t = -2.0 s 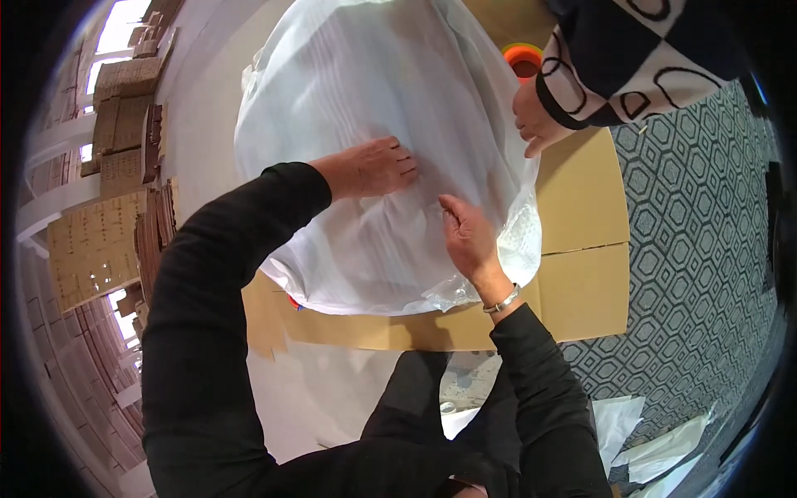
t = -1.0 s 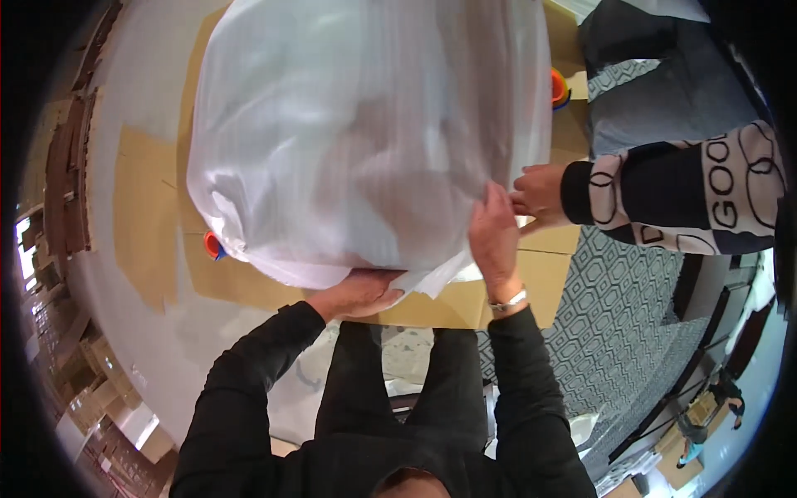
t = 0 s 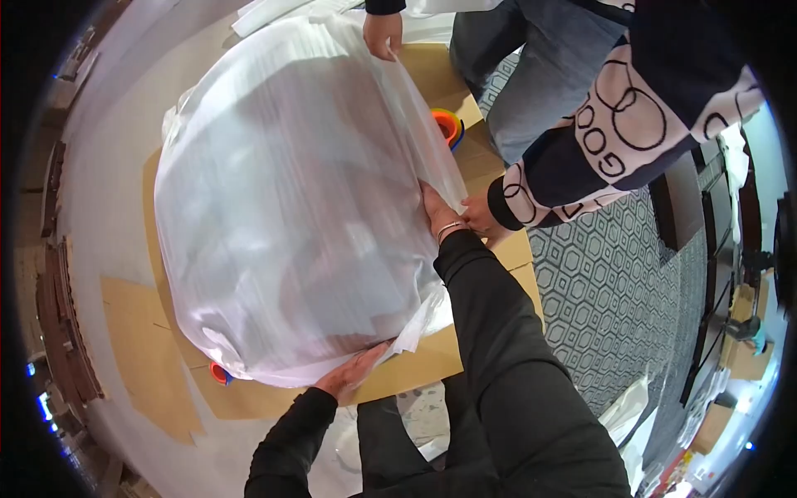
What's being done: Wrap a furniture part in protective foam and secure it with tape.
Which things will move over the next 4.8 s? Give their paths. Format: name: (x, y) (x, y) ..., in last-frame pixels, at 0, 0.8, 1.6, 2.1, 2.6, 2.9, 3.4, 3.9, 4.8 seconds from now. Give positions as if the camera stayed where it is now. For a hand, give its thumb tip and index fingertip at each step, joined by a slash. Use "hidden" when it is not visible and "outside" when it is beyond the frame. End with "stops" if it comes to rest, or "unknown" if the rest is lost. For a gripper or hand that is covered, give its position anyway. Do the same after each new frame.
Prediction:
white foam wrap around a furniture part: (305, 202) (305, 208) (296, 205) (293, 203) (284, 203) (277, 203) (281, 204) (280, 209) (266, 202)
left hand: (385, 345)/(398, 343) (379, 351)/(385, 344) (378, 353)/(382, 347) (379, 353)/(382, 348) (379, 356)/(379, 352) (376, 359)/(378, 353) (385, 357)/(388, 350) (384, 357)/(386, 351) (373, 377)/(377, 371)
right hand: (419, 177)/(408, 192) (430, 190)/(428, 198) (408, 196)/(400, 200) (365, 191)/(349, 188) (338, 215)/(324, 207) (320, 200)/(310, 202) (343, 194)/(327, 186) (333, 192)/(321, 186) (306, 192)/(303, 183)

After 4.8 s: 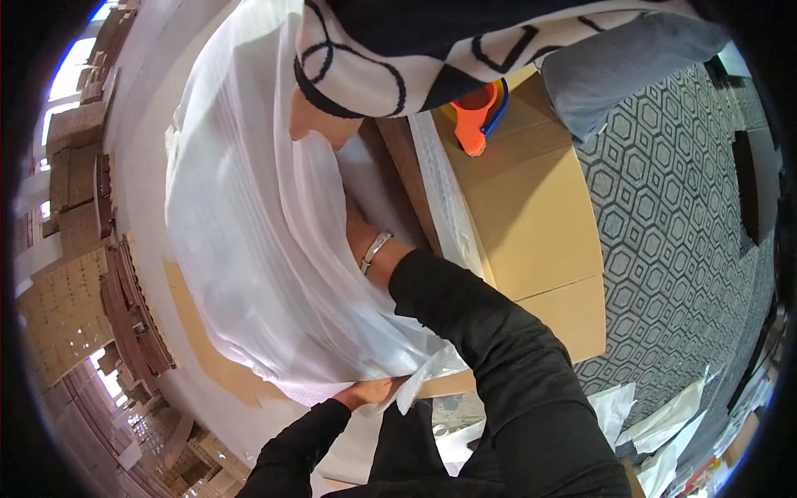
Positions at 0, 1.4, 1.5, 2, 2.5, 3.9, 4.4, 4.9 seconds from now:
white foam wrap around a furniture part: (268, 218) (311, 199) (305, 205) (299, 210) (300, 192) (295, 161) (314, 161) (314, 161)
left hand: (404, 385)/(412, 374) (338, 240)/(313, 195) (347, 204)/(327, 165) (360, 194)/(336, 148) (330, 209)/(322, 160) (199, 251)/(194, 248) (224, 312)/(221, 298) (330, 383)/(330, 372)
right hand: (299, 210)/(301, 193) (465, 175)/(462, 158) (474, 178)/(472, 154) (291, 162)/(313, 141) (309, 142)/(328, 114) (328, 137)/(365, 110) (357, 323)/(376, 284) (483, 446)/(488, 433)

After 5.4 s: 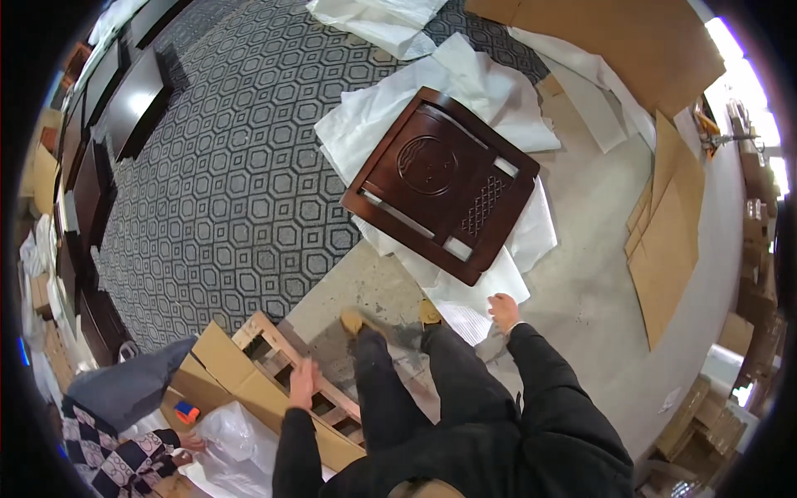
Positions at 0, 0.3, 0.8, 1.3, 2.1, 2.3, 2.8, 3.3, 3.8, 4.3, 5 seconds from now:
dark carved wooden panel: (441, 184) (441, 184) (436, 192) (433, 196) (409, 267) (403, 289) (354, 387) (311, 485) outside (252, 490) (256, 494)
left hand: (305, 361)/(313, 364) (312, 231)/(315, 239) (360, 162)/(351, 171) (363, 155)/(360, 165) (294, 283)/(293, 293) (299, 339)/(301, 345) (322, 453)/(329, 450) outside outside outside outside
right hand: (486, 298)/(487, 298) (504, 274)/(505, 280) (500, 239)/(501, 249) (510, 230)/(507, 241) (524, 255)/(530, 256) (520, 237)/(527, 236) (426, 253)/(444, 245) (262, 388)/(259, 367) (203, 442)/(199, 424) (193, 435)/(185, 417) (192, 438)/(175, 420)

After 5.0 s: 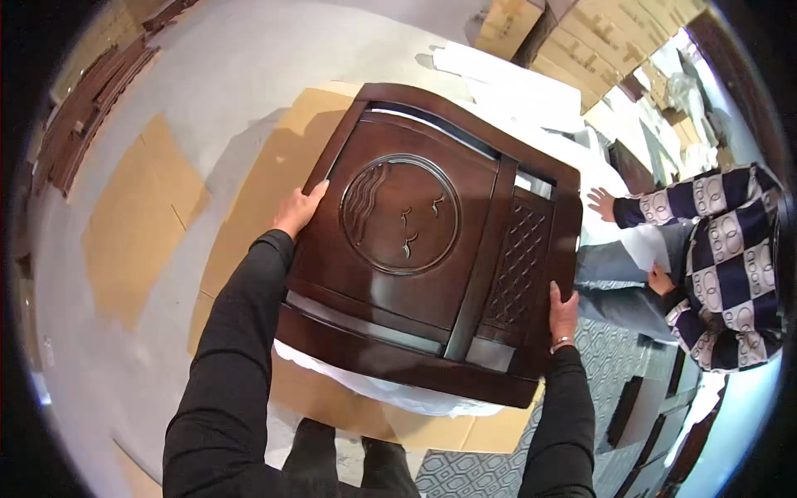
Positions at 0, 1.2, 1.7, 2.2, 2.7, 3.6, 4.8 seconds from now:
dark carved wooden panel: (433, 243) (408, 279) (473, 418) (473, 418) (473, 418) (473, 418) hidden
white foam sheet: (592, 187) (592, 187) (592, 187) (391, 260) (580, 361) (465, 300) (403, 263)
left hand: (322, 187)/(302, 185) (266, 283)/(270, 280) (235, 292)/(193, 235) (465, 404)/(570, 357) (489, 247)/(477, 253) (344, 340)/(347, 325) (203, 241)/(205, 241)
right hand: (552, 288)/(573, 290) (540, 343)/(557, 344) (561, 434)/(553, 427) (537, 445)/(548, 422) (584, 480)/(600, 462) (392, 483)/(374, 466) (539, 379)/(533, 376)

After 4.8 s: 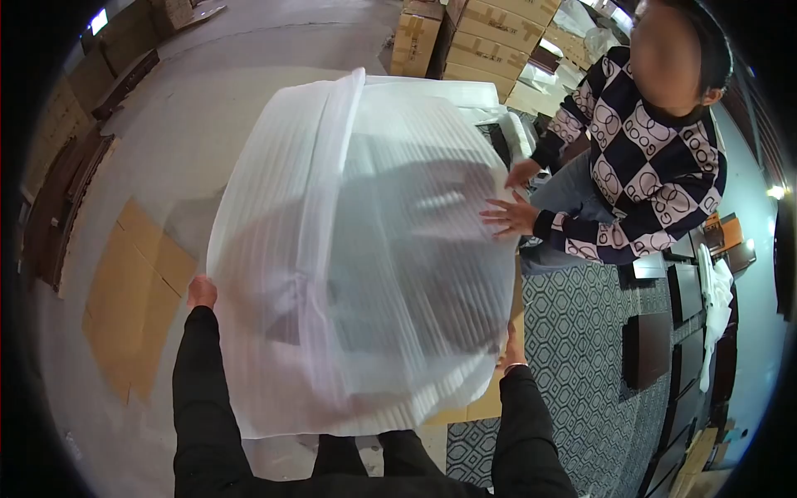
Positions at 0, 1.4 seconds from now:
white foam sheet: (361, 255) (388, 272)
left hand: (207, 279)/(208, 281) (317, 281)/(300, 259)
right hand: (507, 322)/(506, 325) (495, 332)/(523, 320)

